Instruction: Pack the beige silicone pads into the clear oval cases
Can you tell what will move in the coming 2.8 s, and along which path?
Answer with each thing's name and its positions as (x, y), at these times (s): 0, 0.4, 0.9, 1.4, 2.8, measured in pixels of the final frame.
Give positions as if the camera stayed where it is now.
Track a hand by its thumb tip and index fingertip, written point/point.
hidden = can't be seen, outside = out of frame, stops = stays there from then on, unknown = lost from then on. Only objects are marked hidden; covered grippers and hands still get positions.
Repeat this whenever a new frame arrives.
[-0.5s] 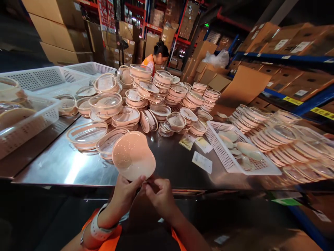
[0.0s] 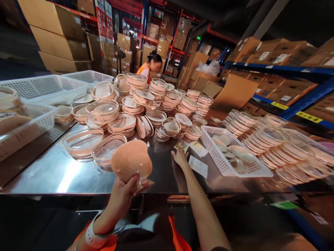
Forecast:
beige silicone pad pair: (131, 163) (136, 166) (138, 181) (140, 183) (159, 175)
yellow label card: (182, 146) (158, 161) (161, 166) (141, 158) (170, 175)
left hand: (142, 173)/(138, 173) (135, 166)/(134, 170) (132, 164)/(138, 169) (141, 169)/(140, 167) (144, 181)/(149, 164)
right hand: (172, 150)/(174, 148) (150, 185)/(152, 173) (171, 182)/(163, 173) (154, 184)/(143, 188) (153, 183)/(164, 169)

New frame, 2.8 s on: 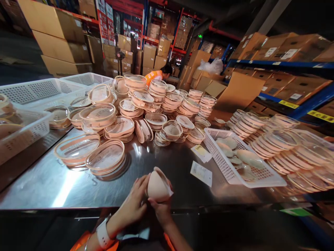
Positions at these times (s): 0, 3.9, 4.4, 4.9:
clear oval case: (105, 158) outside outside outside
clear oval case with logo insert: (77, 148) (77, 148) (77, 148) (124, 190)
left hand: (142, 193)/(148, 174) outside (45, 114)/(35, 100) (114, 208)/(111, 189)

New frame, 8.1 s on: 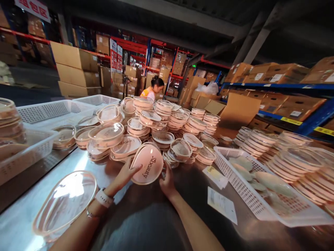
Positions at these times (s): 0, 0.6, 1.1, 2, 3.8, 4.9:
clear oval case with logo insert: (147, 164) (145, 178) (141, 186) (147, 160) hidden (157, 176)
beige silicone pad pair: hidden hidden hidden hidden (197, 160) (136, 166)
left hand: (143, 166)/(140, 154) (141, 164)/(143, 160) (140, 165)/(141, 164) unknown
right hand: (159, 172)/(161, 160) (159, 172)/(154, 168) (155, 183)/(151, 180) (166, 171)/(164, 174) (196, 164)/(195, 159) (153, 199)/(147, 202)

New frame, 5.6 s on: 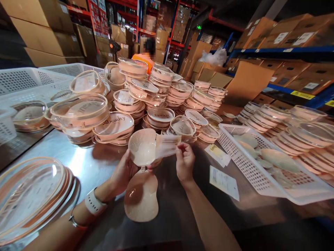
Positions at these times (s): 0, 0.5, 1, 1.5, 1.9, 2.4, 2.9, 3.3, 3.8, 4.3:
clear oval case with logo insert: (154, 160) (154, 160) (154, 160) (154, 160) (154, 160) (154, 160) (154, 160) (154, 160) (154, 160) (144, 158)
beige silicone pad pair: (142, 171) (142, 172) (142, 173) (143, 174) (138, 170) (153, 148) (164, 151) (144, 149) (144, 157) (182, 136)
yellow label card: (168, 145) (157, 149) (144, 157) (157, 145) (139, 147) (135, 142) (178, 164) (163, 140) hidden hidden
left hand: (134, 148)/(151, 150) (135, 148)/(152, 153) (142, 155)/(150, 156) (141, 152)/(154, 158) (142, 155)/(145, 154) (145, 157)/(147, 147) (152, 182)/(159, 165) (148, 164)/(141, 148) (144, 167)/(130, 141) (143, 166)/(145, 156)
right hand: (177, 146)/(178, 148) (174, 148)/(164, 140) (155, 167)/(148, 162) (158, 155)/(167, 137) (154, 164)/(144, 160) (143, 170)/(168, 144) unknown

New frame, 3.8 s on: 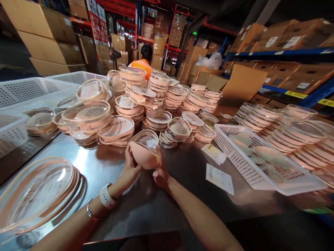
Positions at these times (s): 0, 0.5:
clear oval case with logo insert: (146, 140) (143, 156)
beige silicone pad pair: (144, 155) (178, 136)
left hand: (144, 165)/(131, 141) (143, 164)/(145, 155)
right hand: (151, 172)/(150, 148) (175, 144)/(177, 137)

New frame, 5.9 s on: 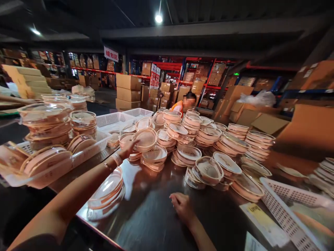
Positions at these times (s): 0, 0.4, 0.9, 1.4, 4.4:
clear oval case: hidden (183, 176) (179, 181) (176, 184) (169, 185)
right hand: (172, 194)/(169, 200) (180, 190)/(170, 188) (181, 191)/(173, 196) (187, 186)/(180, 195) (212, 191)/(205, 183)

